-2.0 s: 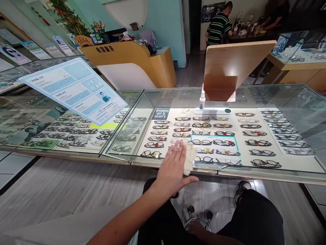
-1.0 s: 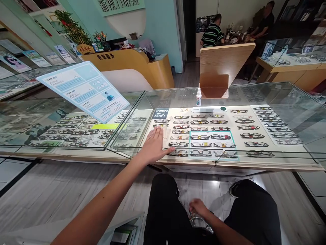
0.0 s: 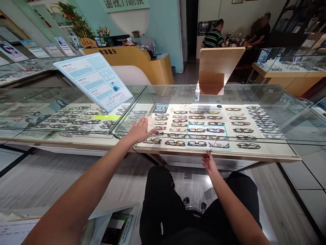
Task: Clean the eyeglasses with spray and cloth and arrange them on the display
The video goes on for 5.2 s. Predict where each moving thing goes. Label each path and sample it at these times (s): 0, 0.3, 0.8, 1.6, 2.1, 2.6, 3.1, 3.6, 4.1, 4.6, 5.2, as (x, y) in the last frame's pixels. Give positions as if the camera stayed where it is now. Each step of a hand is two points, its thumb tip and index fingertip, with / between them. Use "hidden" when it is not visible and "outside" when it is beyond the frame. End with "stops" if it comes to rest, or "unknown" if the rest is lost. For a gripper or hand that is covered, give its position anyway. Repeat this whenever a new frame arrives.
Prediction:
white cleaning cloth: (144, 125) (136, 117) (138, 113) (140, 116) (136, 114) stops
white drawer with glass front panel: (171, 152) (169, 155) (170, 165) stops
thick black eyeglasses with yellow tag: (197, 144) (197, 144) (197, 144) (197, 144) (197, 144) (198, 141) (197, 144) (203, 164) (202, 126) stops
left hand: (156, 128)/(146, 119) (150, 118)/(139, 112) (147, 113)/(136, 109) (149, 114)/(144, 111) (196, 146)/(196, 144) (197, 142)/(196, 142) (197, 146)/(194, 146) (203, 167)/(199, 165) (201, 126)/(198, 127) stops
right hand: (207, 152)/(206, 156) (208, 161)/(206, 164) (211, 195)/(209, 190) (233, 101)/(232, 104) (243, 98)/(242, 100) (239, 99)/(239, 102) (243, 100)/(240, 103) (241, 104)/(244, 103) (241, 102)/(243, 103) stops

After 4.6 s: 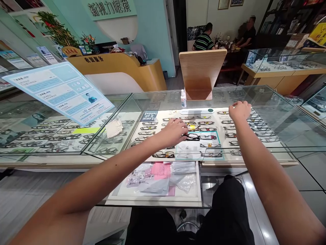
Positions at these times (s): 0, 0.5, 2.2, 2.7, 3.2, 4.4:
dark brown eyeglasses with yellow tag: (186, 137) (186, 137) (186, 137) (185, 142) (184, 147) (186, 124)

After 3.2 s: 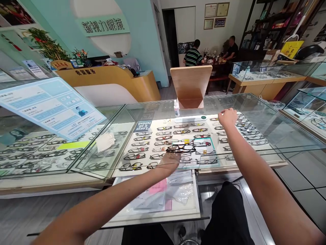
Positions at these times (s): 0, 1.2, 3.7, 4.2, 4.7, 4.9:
dark brown eyeglasses with yellow tag: (179, 157) (181, 132) stops
dark oval eyeglasses with yellow tag: (181, 131) hidden hidden (188, 193) (185, 120) (184, 119)
left hand: (180, 163)/(188, 156) (179, 132)/(180, 131) unknown

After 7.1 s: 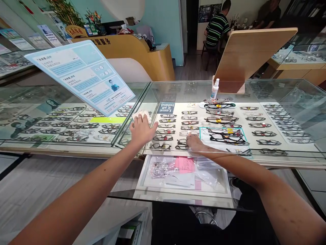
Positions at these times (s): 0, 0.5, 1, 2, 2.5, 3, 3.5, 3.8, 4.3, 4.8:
bunch of black eyeglasses: (185, 146) (181, 184) (183, 134) (184, 132) (187, 133) stops
right hand: (187, 147)/(188, 146) (187, 188)/(188, 184) (187, 136)/(189, 136) (188, 134)/(189, 132) (179, 123)/(181, 118) (200, 111)/(200, 106) (253, 125)/(251, 121) (247, 125)/(244, 121) (210, 112)/(204, 112) (259, 105)/(264, 98)

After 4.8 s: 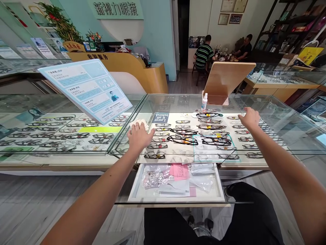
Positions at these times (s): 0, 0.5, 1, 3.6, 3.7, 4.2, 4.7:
small white spray bottle: (204, 101) (204, 102) (149, 114) stops
thin light-framed eyeglasses: hidden hidden hidden (172, 165) (177, 136) (181, 122) (180, 122)
right hand: (240, 115)/(244, 109) (201, 103)/(206, 103) (143, 119)/(149, 115) (184, 168)/(184, 172) (186, 142)/(188, 147) (182, 124)/(183, 124) (183, 125)/(183, 124)

